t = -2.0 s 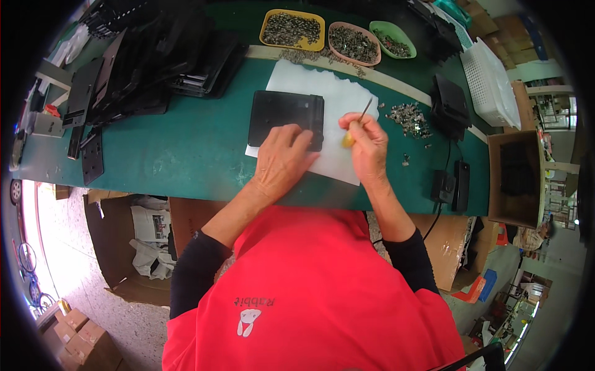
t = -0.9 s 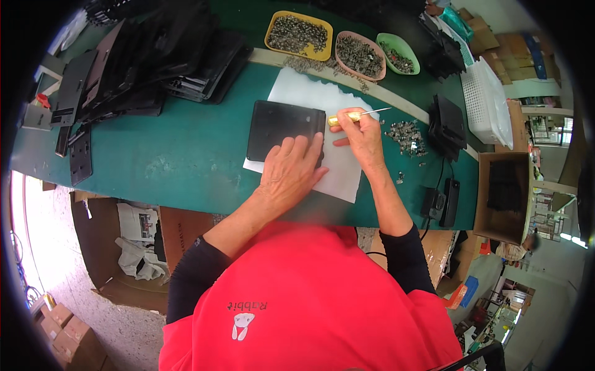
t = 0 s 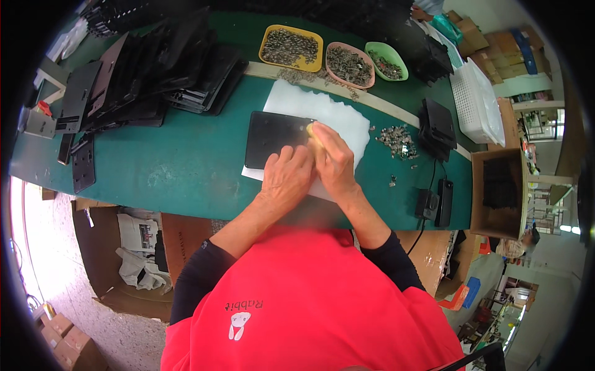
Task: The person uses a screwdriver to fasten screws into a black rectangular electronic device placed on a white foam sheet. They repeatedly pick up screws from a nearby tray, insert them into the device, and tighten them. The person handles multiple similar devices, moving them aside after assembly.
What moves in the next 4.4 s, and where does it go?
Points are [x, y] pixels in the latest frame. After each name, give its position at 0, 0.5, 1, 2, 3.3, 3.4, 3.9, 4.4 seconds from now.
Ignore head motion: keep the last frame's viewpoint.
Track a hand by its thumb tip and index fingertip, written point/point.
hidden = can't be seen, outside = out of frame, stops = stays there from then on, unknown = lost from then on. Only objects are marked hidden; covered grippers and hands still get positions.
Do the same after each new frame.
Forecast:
yellow-handled screwdriver: [315, 137] [304, 128] [290, 129] [432, 172] [462, 163] [460, 162] [454, 147] hidden
black rectangular plastic panel: [282, 142] [276, 139] [269, 138] [435, 133] [442, 121] stops
left hand: [309, 170]/[308, 158] [305, 166]/[306, 154] [300, 160]/[303, 145] [414, 166]/[432, 157] [432, 129]/[431, 108] [428, 118]/[413, 102] [428, 121]/[421, 122] [436, 122]/[419, 120]
right hand: [316, 139]/[316, 126] [305, 132]/[312, 122] [293, 134]/[296, 129] [437, 160]/[425, 162] [458, 152]/[454, 151] [456, 150]/[452, 149] [450, 144]/[443, 147] [448, 134]/[436, 144]

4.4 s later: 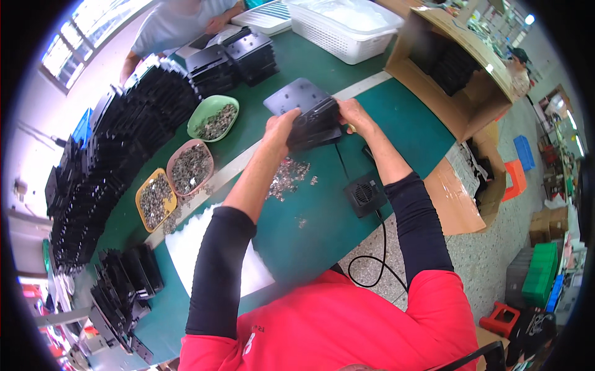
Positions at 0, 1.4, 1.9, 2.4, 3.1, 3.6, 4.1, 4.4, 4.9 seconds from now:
yellow-handled screwdriver: hidden [234, 44] [242, 41] [254, 34] [235, 233] [216, 263] [238, 196] [294, 161] [241, 189]
stack of black plastic panels: [309, 121] [204, 59] [211, 58] [210, 51] hidden hidden hidden hidden hidden
black rectangular plastic panel: [142, 350] [142, 350] [142, 350] [142, 350] [142, 350] [142, 350] [137, 345] [142, 345] [185, 351]
left hand: [298, 107]/[292, 118] [184, 39]/[189, 42] [179, 54]/[174, 54] [178, 42]/[177, 44] [184, 299]/[178, 295] [152, 343]/[146, 354] [147, 343]/[140, 349] [143, 344]/[145, 347] [182, 360]/[172, 352]
right hand: [329, 95]/[333, 114] [215, 20]/[217, 37] [214, 22]/[218, 36] [227, 14]/[237, 26] [231, 248]/[233, 241] [217, 275]/[220, 268] [230, 205]/[236, 201] [289, 170]/[291, 165] [247, 191]/[250, 188]

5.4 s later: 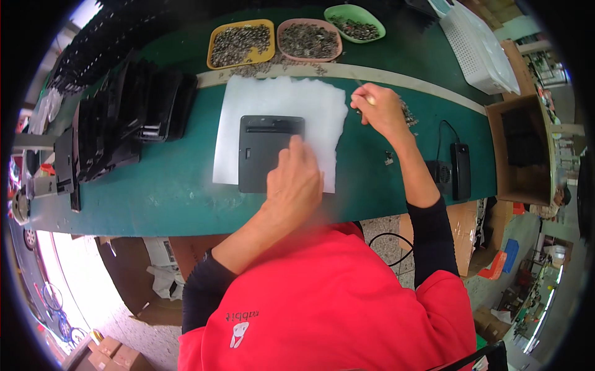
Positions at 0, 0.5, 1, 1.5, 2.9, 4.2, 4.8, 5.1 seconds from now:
yellow-handled screwdriver: [367, 96] [331, 126] [324, 144] [335, 140] [318, 111] [312, 99] [313, 123] [314, 126]
black rectangular plastic panel: [271, 154] [273, 151] [273, 151] [273, 151] [294, 155] [297, 156] [302, 156] [303, 158]
small metal clip: hidden hidden [304, 135] [309, 145] [306, 118] hidden hidden hidden
left hand: [313, 175]/[308, 148] [306, 133]/[307, 130] [297, 127]/[303, 134] [303, 136]/[308, 139] [281, 134]/[268, 131] [280, 132]/[268, 120] [301, 147]/[290, 117] [302, 146]/[290, 118]
right hand: [353, 98]/[356, 98] [315, 134]/[314, 130] [310, 142]/[306, 136] [312, 139]/[311, 143] [309, 115]/[319, 117] [297, 116]/[305, 115] [328, 137]/[318, 122] [328, 148]/[320, 123]

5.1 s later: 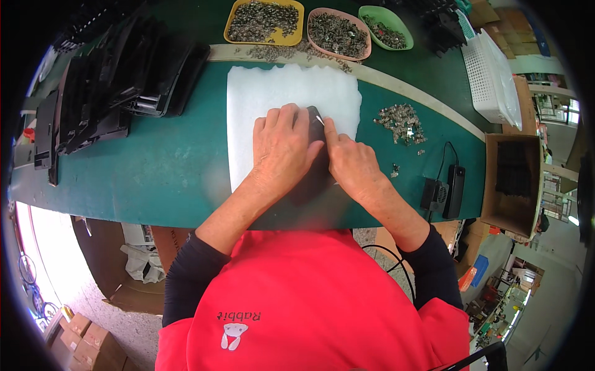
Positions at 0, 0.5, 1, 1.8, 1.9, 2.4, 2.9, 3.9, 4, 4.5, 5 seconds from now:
yellow-handled screwdriver: [324, 123] [329, 126] [322, 125] [321, 123] [320, 123] [319, 127] [321, 119] [319, 125] [319, 126] [320, 122] [307, 124]
black rectangular plastic panel: [311, 158] [319, 156] [318, 159] [319, 158] [320, 158] [319, 161] [322, 156] [318, 157] [318, 158] [321, 156] [314, 146]
white foam sheet: [293, 98] [293, 98] [293, 98] [293, 98] [293, 98] [293, 98] [293, 98] [293, 98] [293, 98] [293, 98] [268, 105]
left hand: [311, 144]/[303, 112] [306, 141]/[298, 114] [304, 135]/[298, 114] [306, 136]/[299, 116] [305, 136]/[299, 116] [306, 135]/[299, 125] [306, 132]/[299, 116] [306, 136]/[301, 118] [307, 137]/[302, 117] [308, 135]/[303, 116] [291, 134]/[282, 126]
right hand: [335, 149]/[330, 121] [345, 142]/[334, 124] [344, 147]/[328, 122] [343, 146]/[328, 120] [344, 144]/[327, 118] [341, 150]/[324, 120] [342, 138]/[324, 116] [339, 151]/[327, 119] [339, 149]/[328, 119] [335, 138]/[335, 132] [325, 144]/[321, 126]

